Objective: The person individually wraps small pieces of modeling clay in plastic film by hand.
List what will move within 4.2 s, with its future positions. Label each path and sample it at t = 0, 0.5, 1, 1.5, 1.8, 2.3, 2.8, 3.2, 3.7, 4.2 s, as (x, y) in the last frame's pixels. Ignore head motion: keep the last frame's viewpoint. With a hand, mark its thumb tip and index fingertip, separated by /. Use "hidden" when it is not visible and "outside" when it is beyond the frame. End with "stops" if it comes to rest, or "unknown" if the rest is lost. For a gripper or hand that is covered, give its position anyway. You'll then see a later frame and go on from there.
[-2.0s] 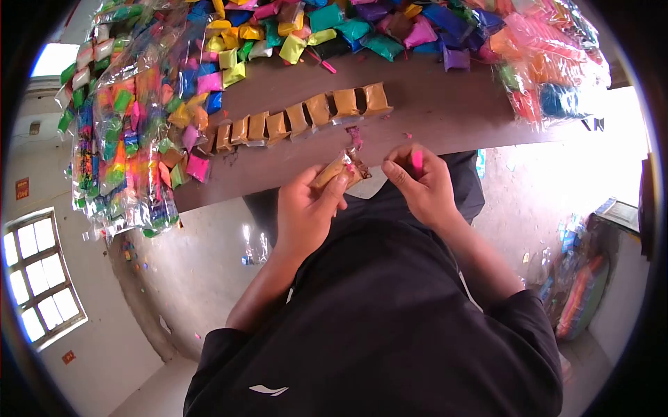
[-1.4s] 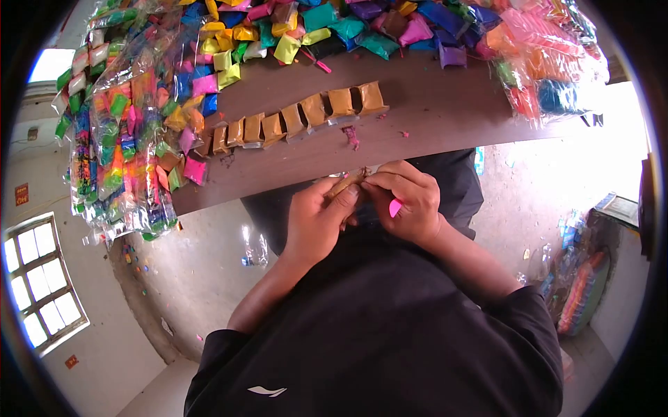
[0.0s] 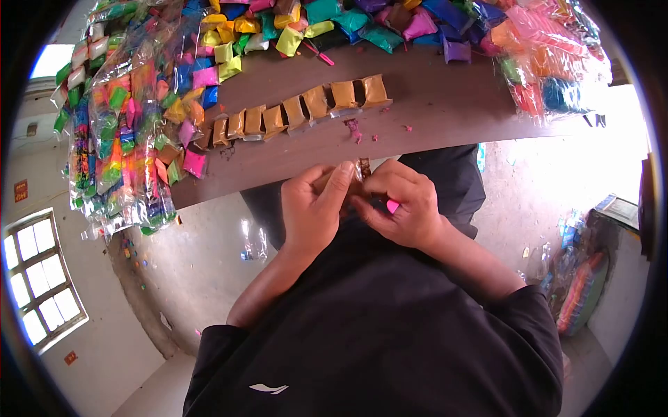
tan clay packet in clear film: (358, 175) (357, 176) (345, 195) (332, 179) (352, 277) (324, 276) (316, 182) (383, 157) (449, 161) (471, 195)
pink plastic sculpting tool: (392, 206) (408, 171) (413, 167) (449, 118) (320, 192) (295, 206) (361, 173) (429, 162) (485, 162) (500, 184)
left hand: (346, 162)/(354, 173) (345, 167)/(347, 176) (365, 196)/(356, 178) (326, 168)/(332, 174) (356, 279)/(348, 274) (324, 275)/(321, 276) (302, 200)/(295, 172) (266, 223)/(245, 205) (316, 211)/(307, 193) (331, 211)/(335, 219)
right hand: (358, 203)/(366, 188) (364, 184)/(377, 172) (373, 170)/(373, 177) (434, 106)/(426, 101) (338, 186)/(318, 151) (308, 186)/(285, 163) (327, 185)/(327, 185) (397, 156)/(393, 148) (465, 159)/(457, 152) (482, 184)/(473, 182)

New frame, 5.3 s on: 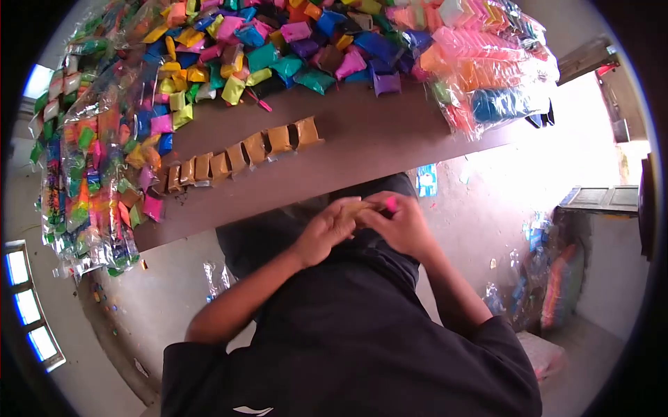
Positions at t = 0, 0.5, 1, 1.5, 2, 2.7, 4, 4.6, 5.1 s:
tan clay packet in clear film: (358, 210) (290, 230) (245, 246) (199, 323) (209, 306) (246, 259) stops
pink plastic sculpting tool: (390, 203) (372, 103) (315, 217) (196, 269) (208, 267) (199, 209) (181, 199) stops
left hand: (347, 215)/(357, 204) (291, 238)/(296, 228) (248, 254)/(249, 247) (196, 333)/(212, 330) (212, 328)/(227, 317) (247, 265)/(253, 254) (246, 270)/(251, 261) stops
right hand: (365, 210)/(366, 204) (378, 100)/(361, 87) (323, 211)/(298, 189) (201, 268)/(185, 271) (214, 269)/(200, 276) (204, 208)/(203, 203) (192, 206)/(185, 200) stops

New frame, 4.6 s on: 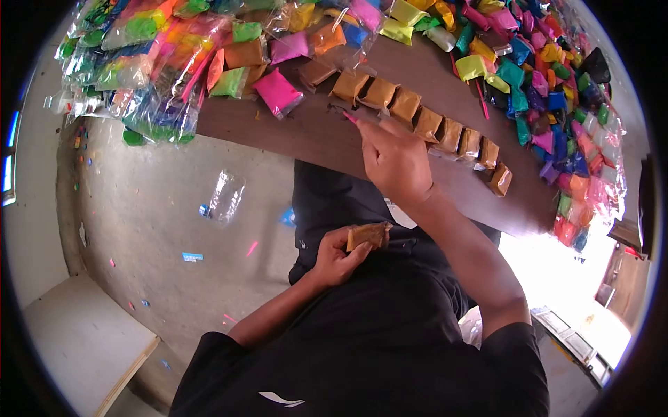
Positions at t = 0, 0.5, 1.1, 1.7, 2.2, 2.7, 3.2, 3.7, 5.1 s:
tan clay packet in clear film: (368, 237) (368, 236) (370, 237) (367, 237) (368, 238) (369, 238) (369, 238) (367, 238) (388, 230)
pink plastic sculpting tool: (352, 119) (353, 121) (335, 124) (343, 104) (337, 110) (335, 114) (357, 113) (361, 125) (459, 203)
right hand: (369, 131)/(361, 117) (369, 134)/(363, 123) (351, 143)/(343, 132) (356, 113)/(354, 110) (349, 118)/(348, 118) (352, 118)/(352, 121) (365, 125)/(365, 125) (371, 137)/(375, 135) (461, 217)/(453, 206)

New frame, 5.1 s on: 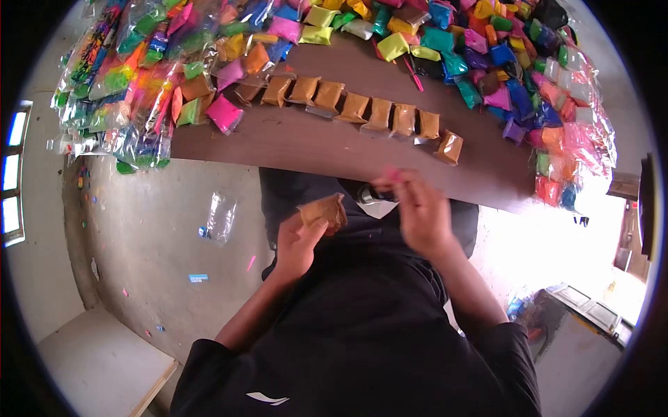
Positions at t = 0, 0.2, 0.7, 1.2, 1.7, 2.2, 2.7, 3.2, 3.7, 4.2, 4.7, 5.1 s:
tan clay packet in clear film: (323, 212) (347, 206) (413, 230) (421, 231) (419, 228) (416, 217) (416, 217) (417, 216) (422, 208) (415, 211) stops
pink plastic sculpting tool: (391, 175) (445, 196) (463, 233) (466, 223) (455, 209) (409, 238) (422, 217) (427, 219) (433, 245) (426, 216) (430, 207) (437, 201)
left hand: (309, 223)/(320, 214) (346, 220)/(359, 213) (424, 228)/(421, 215) (418, 206)/(420, 209) (426, 222)/(420, 222) (412, 200)/(410, 202) (414, 202)/(413, 200) (412, 197)/(412, 198) (426, 217)/(423, 212) (419, 219)/(421, 210) (419, 217)/(425, 208) (413, 217)/(415, 199)
right hand: (396, 188)/(387, 180) (438, 206)/(431, 197) (437, 230)/(434, 228) (443, 218)/(437, 222) (447, 208)/(438, 213) (419, 242)/(417, 246) (426, 231)/(430, 233) (425, 237)/(431, 233) (423, 256)/(418, 251) (434, 227)/(446, 220) (440, 219)/(448, 215) (444, 214)/(453, 208)

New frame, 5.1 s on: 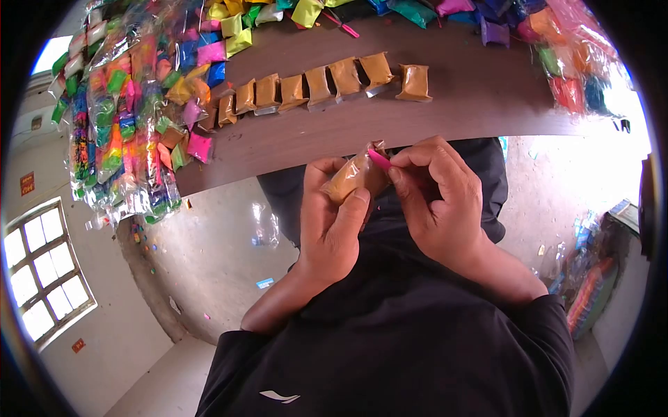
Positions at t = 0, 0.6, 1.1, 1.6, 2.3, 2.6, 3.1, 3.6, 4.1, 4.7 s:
tan clay packet in clear film: (356, 176) (353, 185) (360, 189) (358, 179) (340, 171) (349, 176) (349, 185) stops
pink plastic sculpting tool: (379, 161) (361, 180) (365, 165) (386, 168) (374, 186) (364, 183) (355, 216) (366, 201) (360, 207) (350, 239)
left hand: (355, 189)/(358, 166) (370, 186)/(364, 172) (373, 196)/(369, 184) (355, 179)/(361, 177) (337, 169)/(343, 150) (337, 165)/(357, 172) (337, 168)/(352, 181) (344, 166)/(357, 186) (340, 168)/(354, 183) (328, 155)/(350, 159)
right hand: (400, 172)/(401, 163) (385, 180)/(382, 166) (397, 161)/(395, 152) (408, 167)/(405, 162) (392, 189)/(392, 178) (387, 188)/(382, 177) (386, 211)/(376, 203) (388, 205)/(385, 198) (384, 217)/(382, 209) (378, 228)/(376, 222)

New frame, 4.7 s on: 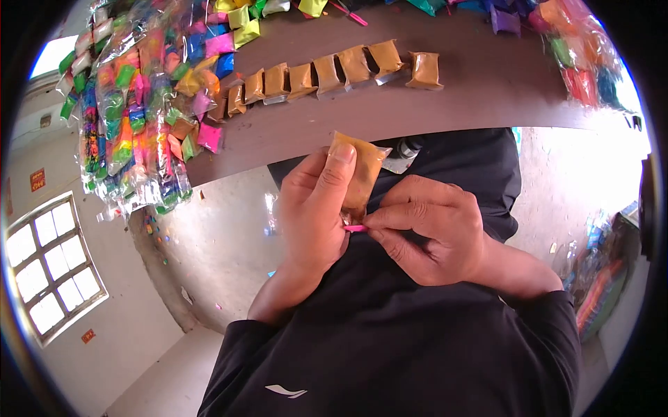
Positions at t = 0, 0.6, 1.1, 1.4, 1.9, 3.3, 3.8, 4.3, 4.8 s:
tan clay packet in clear film: (357, 175) (350, 158) (377, 165) (391, 178) (371, 171) (368, 180) (369, 186) (390, 194) (391, 197)
pink plastic sculpting tool: (356, 227) (408, 155) (429, 140) (426, 139) (412, 165) (409, 176) (410, 150) (410, 180) (404, 169)
left hand: (335, 141)/(358, 145) (349, 151)/(358, 141) (389, 181)/(373, 131) (410, 203)/(398, 163) (390, 177)/(397, 159) (390, 184)/(395, 176) (392, 188)/(394, 171) (402, 182)/(375, 163) (409, 185)/(376, 168)
right hand: (386, 217)/(383, 210) (381, 173)/(385, 160) (401, 154)/(396, 159) (405, 152)/(412, 164) (437, 169)/(432, 161) (432, 178)/(430, 168) (435, 172)/(428, 162) (410, 207)/(407, 206) (415, 201)/(402, 200)

